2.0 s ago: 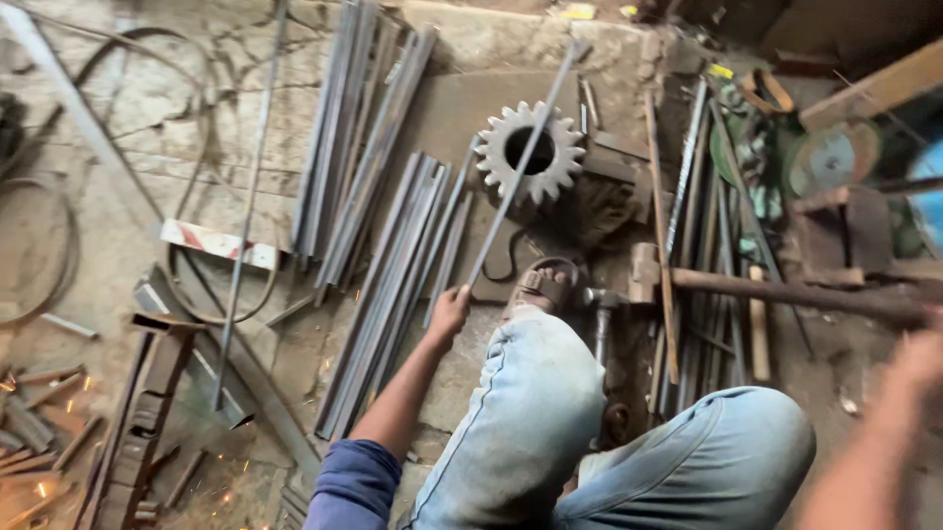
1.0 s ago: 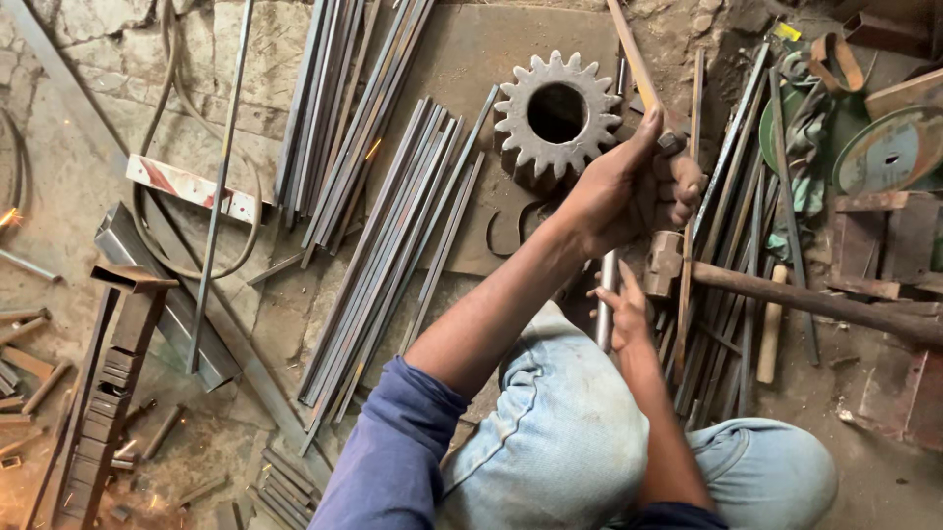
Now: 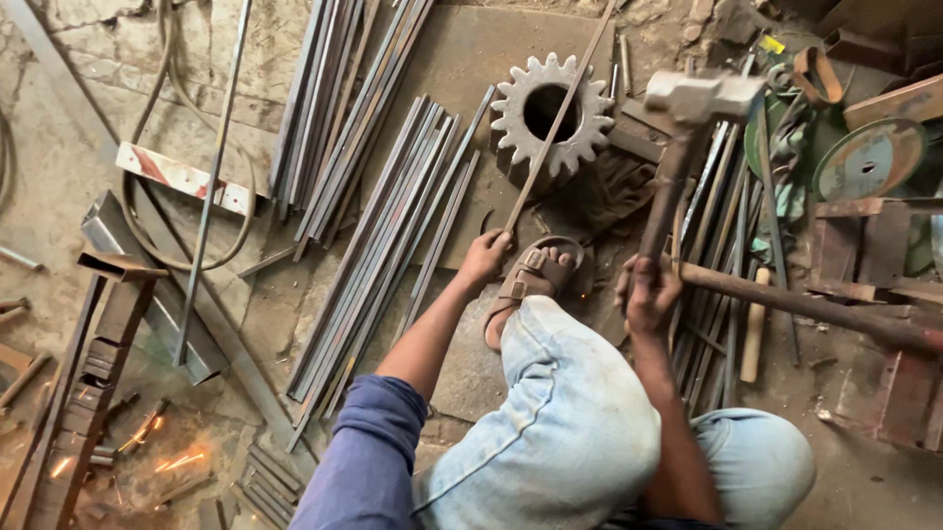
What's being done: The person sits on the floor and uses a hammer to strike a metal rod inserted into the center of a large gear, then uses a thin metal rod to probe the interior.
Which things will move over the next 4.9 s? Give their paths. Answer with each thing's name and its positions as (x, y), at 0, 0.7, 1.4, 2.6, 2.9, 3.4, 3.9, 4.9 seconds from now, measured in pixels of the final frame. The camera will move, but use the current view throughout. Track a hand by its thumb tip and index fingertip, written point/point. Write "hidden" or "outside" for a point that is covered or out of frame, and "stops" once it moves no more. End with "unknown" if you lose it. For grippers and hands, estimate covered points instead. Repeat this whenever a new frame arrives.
steel-handled ball-peen hammer: (676, 169) (600, 191) (592, 191) (693, 77) (619, 163) (583, 173) (599, 189) (597, 210)
grey square metal rod: (557, 125) (545, 121) (601, 74) (530, 200) (526, 207) outside (578, 77) (627, 61)
left hand: (511, 236)/(517, 241) (511, 236)/(516, 249) (606, 114)/(636, 140) (455, 318)/(455, 326) (450, 325)/(450, 334) (489, 209)/(495, 207) (524, 168)/(525, 186) (632, 129)/(668, 122)
right hand: (645, 259)/(628, 268) (599, 247)/(615, 257) (593, 254)/(594, 270) (667, 171)/(645, 199) (632, 199)/(633, 227) (595, 223)/(600, 245) (613, 225)/(598, 257) (602, 234)/(595, 273)

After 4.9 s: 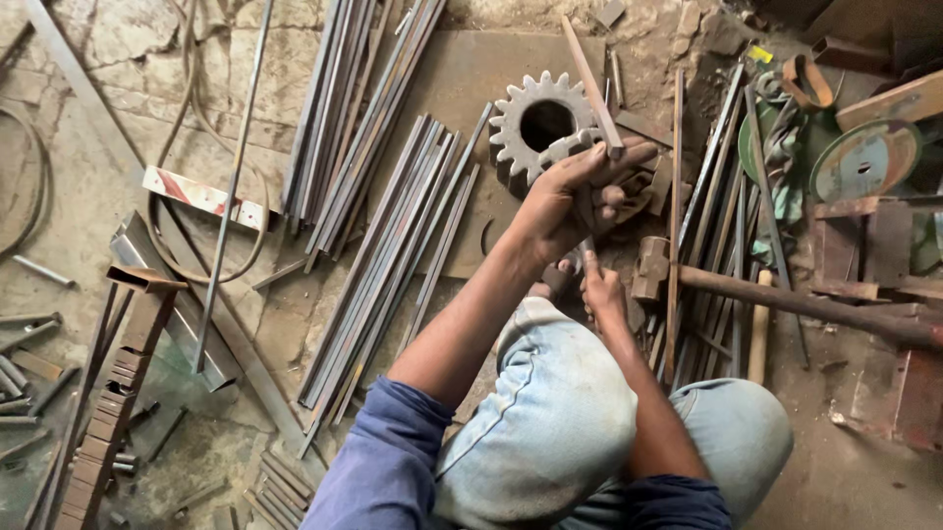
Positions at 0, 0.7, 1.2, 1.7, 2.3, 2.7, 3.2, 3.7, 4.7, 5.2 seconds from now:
steel-handled ball-peen hammer: (585, 228) (580, 238) (599, 171) (552, 175) (582, 220) (578, 211) (642, 145) (573, 137) (627, 188) (624, 264)
grey square metal rod: (591, 88) (569, 92) (528, 120) (520, 108) (557, 79) (571, 54) (533, 149) (516, 194) (449, 262) (301, 351)
left hand: (599, 148)/(633, 141) (590, 136)/(639, 143) (505, 233)/(511, 249) (499, 210)/(499, 230) (566, 142)/(586, 165) (567, 108)/(594, 128) (494, 235)/(503, 257) (472, 283)/(470, 314) (432, 318)/(430, 339) (358, 227)/(331, 209)
right hand: (591, 251)/(586, 289) (589, 256)/(584, 292) (615, 244)/(601, 272) (576, 224)/(583, 243) (587, 249)/(589, 271) (586, 250)/(584, 278) (629, 229)/(612, 252) (586, 191)/(587, 216) (619, 227)/(633, 250) (608, 296)/(612, 305)

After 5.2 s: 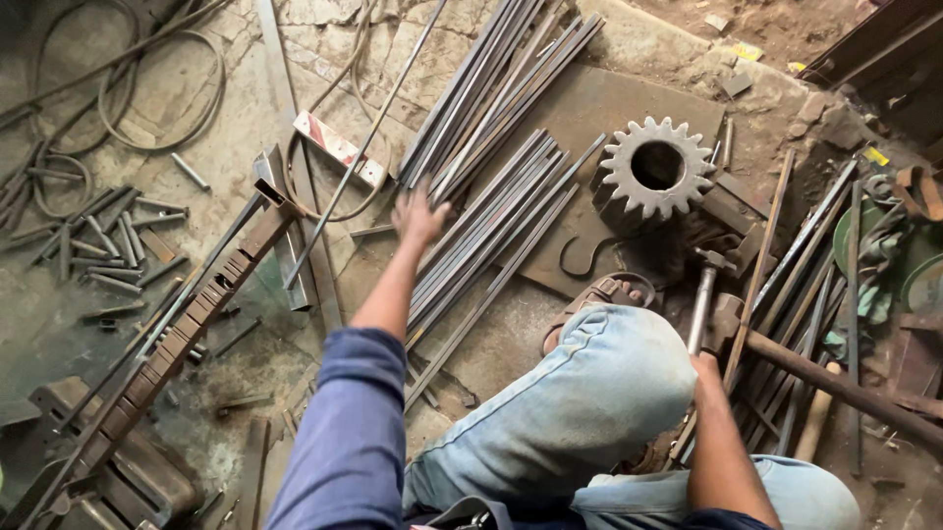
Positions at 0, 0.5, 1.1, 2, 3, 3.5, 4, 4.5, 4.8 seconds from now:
steel-handled ball-peen hammer: (703, 305) (718, 323) (633, 258) stops
rusty square metal rod: (753, 287) (753, 287) (753, 287) (672, 313) (648, 310) (649, 291) (649, 265) (650, 226) (650, 226)
left hand: (451, 202)/(431, 179) (407, 529)/(491, 527) outside outside (428, 464)/(482, 401) (444, 387)/(468, 335) (414, 493)/(458, 449) outside outside
right hand: (669, 338)/(669, 349) (663, 372)/(681, 374) (687, 292)/(707, 291) (652, 311)/(650, 313) (649, 300)/(652, 301) (661, 299)/(661, 302) (665, 284)/(667, 282) (685, 297)/(700, 293) (669, 298)/(662, 294)

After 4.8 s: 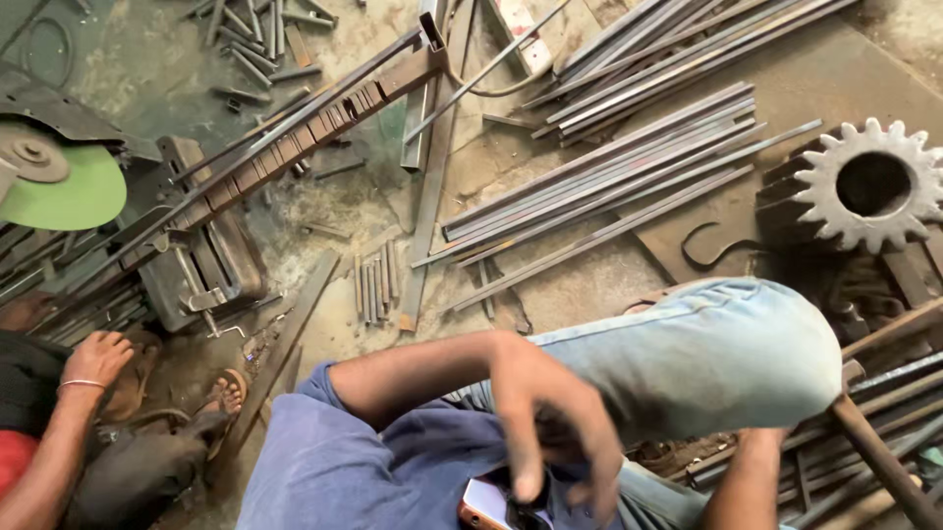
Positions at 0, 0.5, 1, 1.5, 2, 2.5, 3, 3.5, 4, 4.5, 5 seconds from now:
steel-handled ball-peen hammer: (852, 321) (852, 321) (852, 321) (852, 321) (824, 393) (849, 399) outside outside outside (902, 317) (925, 346)
rusty square metal rod: (896, 327) outside outside outside hidden outside outside outside (939, 231) outside hidden
left hand: (503, 500)/(575, 518) (588, 188)/(587, 176) (827, 278)/(804, 273) outside outside (918, 277)/(915, 304) (755, 276)/(739, 287) (700, 270)/(687, 270) (640, 281)/(628, 281) (831, 278)/(827, 289) outside
right hand: (789, 360)/(779, 350) (781, 367)/(766, 373) (894, 350)/(871, 336) (935, 301)/(899, 294) (724, 389)/(748, 403) (750, 383)/(735, 394) outside outside (841, 334)/(843, 339) (796, 352)/(799, 362) (829, 362)/(824, 378)

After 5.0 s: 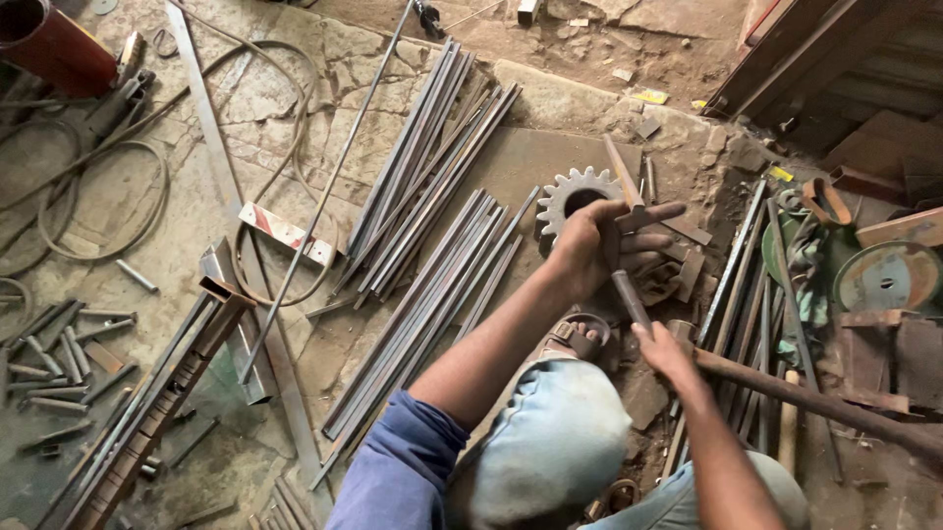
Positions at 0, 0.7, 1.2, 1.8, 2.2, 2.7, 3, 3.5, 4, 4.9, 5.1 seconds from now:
steel-handled ball-peen hammer: (628, 291) (628, 297) (627, 296) (625, 311) (628, 318) (636, 311) (636, 277) (641, 209) (613, 270) (622, 287) (621, 285)
rusty square metal rod: (623, 177) (627, 185) (624, 181) (623, 183) (625, 182) (620, 188) (573, 213) (572, 211) (558, 194) (616, 181) (616, 176)
left hand: (621, 207)/(659, 212) (629, 227)/(653, 219) (625, 221)/(652, 219) (629, 227)/(657, 233) (629, 221)/(653, 240) (619, 230)/(652, 242) (535, 285)/(541, 303) (496, 322)/(496, 335) (500, 302)/(495, 308) (635, 237)/(663, 253) (629, 233)/(650, 238)
right hand: (634, 322)/(645, 333) (622, 348)/(638, 341) (633, 352)/(639, 336) (627, 355)/(634, 344) (626, 357)/(634, 346) (632, 343)/(645, 357) (648, 328)/(649, 351) (632, 279)/(620, 284) (623, 308)/(632, 326) (620, 312)/(622, 330) (620, 311)/(621, 335)

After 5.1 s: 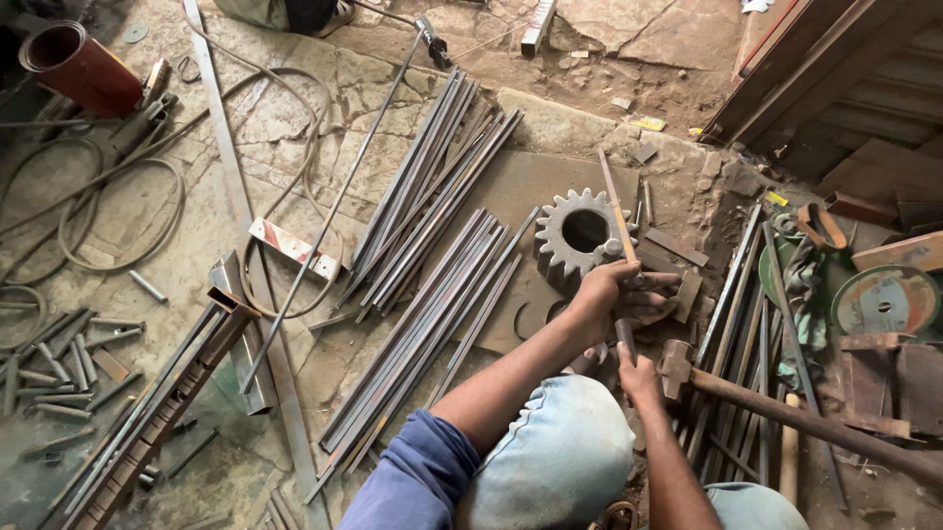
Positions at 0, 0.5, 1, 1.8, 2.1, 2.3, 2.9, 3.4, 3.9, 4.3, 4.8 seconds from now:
steel-handled ball-peen hammer: (622, 317) (624, 318) (624, 316) (623, 321) (623, 321) (624, 326) (622, 316) (620, 297) stops
rusty square metal rod: (617, 211) (619, 213) (616, 211) (616, 212) (616, 203) (619, 195) (606, 198) (557, 215) stops
left hand: (630, 265)/(649, 270) (630, 260)/(651, 270) (627, 259)/(638, 266) (610, 257)/(636, 245) (615, 245)/(650, 234) (621, 233)/(664, 239) (607, 238)/(624, 256) (471, 364)/(460, 342) (212, 373)/(124, 395) (95, 413)/outside (30, 491)/outside

